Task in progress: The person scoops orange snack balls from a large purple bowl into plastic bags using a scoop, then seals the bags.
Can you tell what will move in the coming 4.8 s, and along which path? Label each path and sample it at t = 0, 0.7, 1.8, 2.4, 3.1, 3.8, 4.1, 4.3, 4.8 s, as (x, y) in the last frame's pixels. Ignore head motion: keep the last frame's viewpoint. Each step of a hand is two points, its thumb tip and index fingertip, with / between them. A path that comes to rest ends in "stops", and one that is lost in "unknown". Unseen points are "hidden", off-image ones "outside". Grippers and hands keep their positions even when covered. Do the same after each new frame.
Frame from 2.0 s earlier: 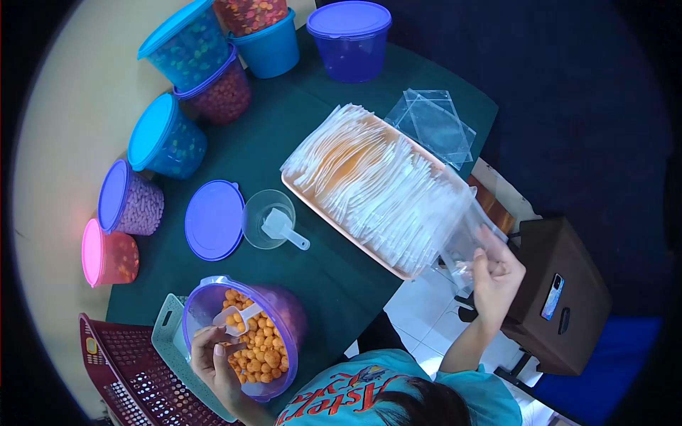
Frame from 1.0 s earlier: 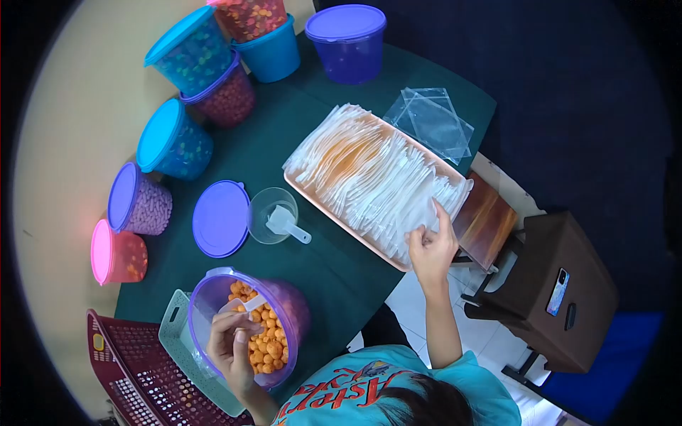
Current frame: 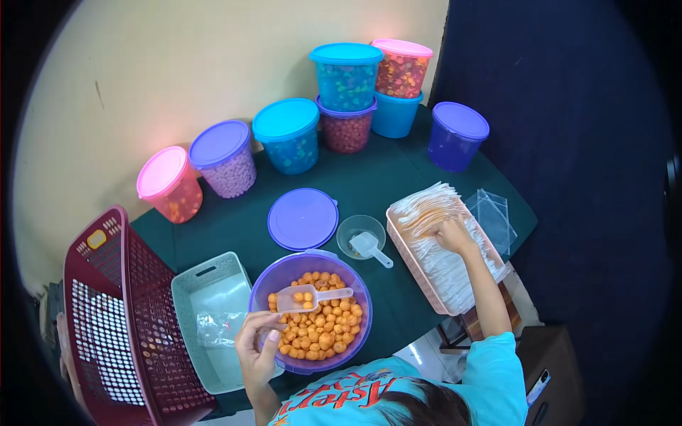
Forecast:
clear zip bag: (432, 226) (445, 245) (315, 360) (312, 359) (301, 356) (290, 359) (281, 359) (258, 360) (251, 364)
left hand: (276, 331)/(276, 317) (268, 325)/(282, 305) (274, 364)/(325, 308) (278, 356)/(321, 302) (295, 393)/(329, 324) (246, 383)/(308, 315) (243, 348)/(300, 309) (206, 349)/(258, 309) (218, 374)/(255, 315)
right hand: (439, 237)/(431, 235) (461, 225)/(460, 217) (322, 334)/(311, 318) (326, 324)/(319, 316) (332, 324)/(325, 315) (324, 338)/(295, 324) (304, 329)/(292, 318) (319, 297)/(312, 286) (322, 288)/(316, 281)

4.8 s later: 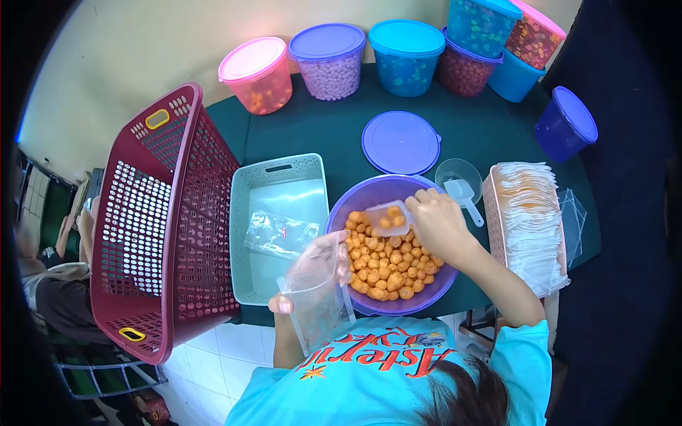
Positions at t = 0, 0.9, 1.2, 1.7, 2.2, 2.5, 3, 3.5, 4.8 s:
clear plastic scoop: (394, 217) (376, 209) (374, 213) (379, 234) (390, 253) (389, 260) (406, 221) (400, 219) (377, 204)
clear zip bag: (319, 293) (315, 291) (315, 293) (313, 291) (279, 287) (313, 275) (343, 272) (369, 271) (295, 280)
left hand: (275, 297)/(341, 232) (266, 285)/(327, 229) (265, 289)/(333, 244) (253, 289)/(330, 241) (242, 308)/(286, 229) (337, 297)/(309, 235) (363, 299)/(338, 232) (391, 288)/(368, 223) (230, 267)/(296, 213)
right hand: (417, 223)/(414, 212) (399, 212)/(393, 204) (398, 214)/(393, 207) (400, 232)/(401, 227) (409, 253)/(405, 247) (406, 253)/(413, 253) (433, 202)/(443, 205) (429, 223)/(447, 211) (399, 204)/(395, 199)

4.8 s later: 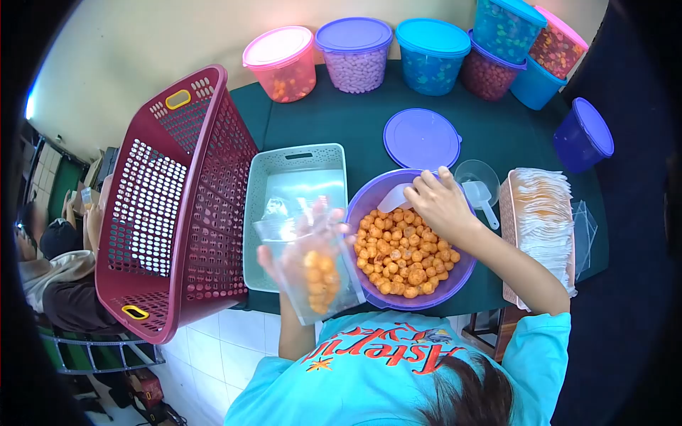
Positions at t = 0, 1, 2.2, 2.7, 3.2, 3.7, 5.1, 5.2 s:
clear plastic scoop: (399, 197) (419, 229) (423, 201) (405, 238) (431, 237) (428, 235) (414, 229) (414, 229)
clear zip bag: (313, 266) (328, 265) (345, 270) (365, 264) (372, 283) (358, 310) (434, 289) (430, 307)
left hand: (248, 248)/(318, 199) (270, 233)/(345, 204) (348, 306)/(345, 224) (391, 291)/(358, 216) (399, 310)/(369, 239) (373, 342)/(344, 284) (343, 297)/(343, 251) (343, 297)/(343, 254)
right hand: (420, 199)/(417, 193) (432, 224)/(430, 217) (443, 180)/(453, 190) (425, 215)/(441, 216) (463, 223)/(474, 227) (443, 235)/(450, 228) (432, 315)/(465, 266) (435, 321)/(463, 270)

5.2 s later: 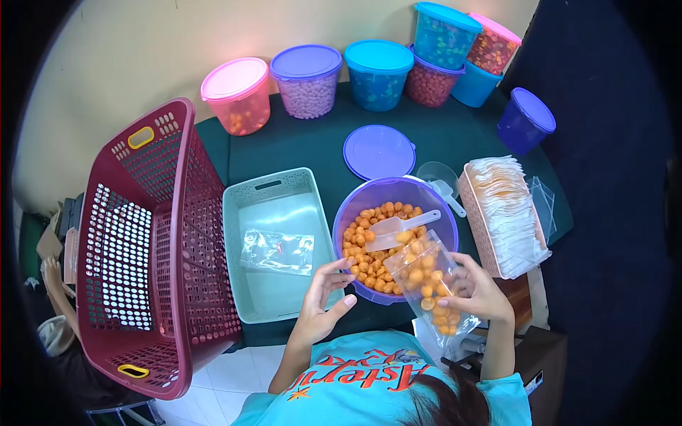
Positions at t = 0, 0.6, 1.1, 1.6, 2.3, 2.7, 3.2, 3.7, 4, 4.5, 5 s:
clear zip bag: (433, 290) (436, 297) (400, 283) (387, 296) (389, 298) (394, 295) (404, 291) (364, 306) (306, 317) (198, 293) (198, 293)
left hand: (356, 299)/(344, 261) (363, 300)/(357, 269) (402, 295)/(399, 267) (388, 305)/(390, 298) (410, 310)/(414, 304) (411, 283)/(419, 273) (419, 292)/(427, 278) (364, 339)/(363, 333) (230, 394)/(231, 369) outside/(191, 417) (411, 306)/(404, 308)
right hand: (442, 298)/(451, 251) (448, 305)/(460, 258) (435, 303)/(453, 256) (441, 306)/(427, 302) (418, 307)/(422, 292) (447, 276)/(435, 272) (458, 264)/(442, 266) (383, 327)/(375, 327) (314, 348)/(292, 332) (305, 336)/(297, 323) (467, 288)/(468, 285)

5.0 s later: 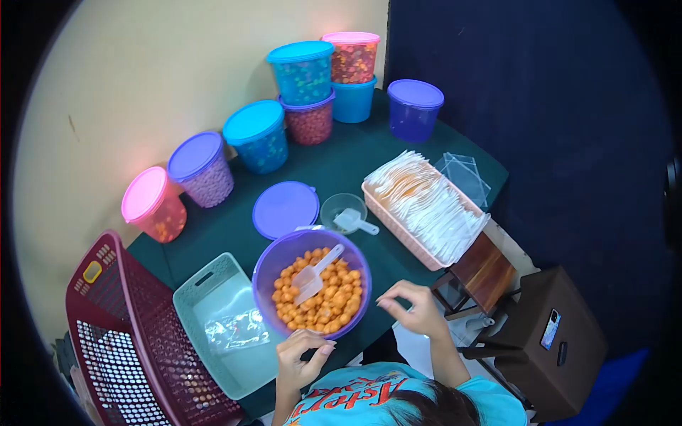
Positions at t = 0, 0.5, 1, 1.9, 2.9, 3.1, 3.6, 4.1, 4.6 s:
clear plastic scoop: (313, 277) (313, 277) (313, 277) (313, 277) (313, 277) (313, 277) (313, 277) (311, 278) (300, 255)
clear zip bag: hidden hidden (409, 177) (433, 180) (373, 320) (343, 346) (281, 367) (282, 361) (298, 364)
left hand: (328, 343)/(326, 345) (399, 255)/(399, 256) (393, 241)/(394, 245) (371, 231)/(375, 222) (328, 348)/(345, 259) (293, 376)/(325, 284) (266, 390)/(294, 314) (307, 379)/(283, 338) (331, 383)/(280, 339)
right hand: (383, 305)/(384, 301) (430, 182)/(426, 178) (414, 186)/(410, 182) (431, 162)/(429, 158) (355, 297)/(333, 287) (327, 322)/(311, 314) (303, 351)/(297, 353) (317, 287)/(297, 269) (309, 250)/(300, 247)

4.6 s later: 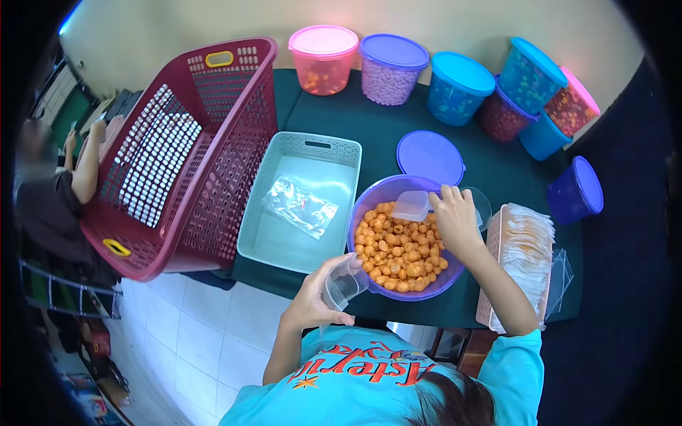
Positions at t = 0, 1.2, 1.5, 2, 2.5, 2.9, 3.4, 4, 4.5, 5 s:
clear plastic scoop: (417, 206) (389, 225) (396, 253) (415, 235) (424, 212) (412, 197) (409, 173) (430, 216) (422, 236) (404, 243)
clear zip bag: (343, 288) (344, 291) (330, 282) (344, 261) (402, 240) (423, 227) (415, 213) (312, 226) (306, 257) (326, 285)
left hand: (353, 331)/(348, 254) (354, 334)/(347, 259) (342, 325)/(335, 251) (358, 295)/(349, 230) (426, 270)/(405, 205) (456, 247)/(428, 188) (452, 228)/(406, 163) (249, 232)/(302, 163) (249, 238)/(315, 209) (288, 270)/(334, 243)
right hand: (439, 211)/(434, 202) (405, 223)/(407, 218) (407, 246)/(409, 240) (434, 232)/(434, 232) (454, 209)/(462, 213) (458, 210)/(462, 197) (473, 181)/(475, 169) (450, 212)/(449, 209) (435, 234)/(436, 230) (414, 239)/(417, 237)

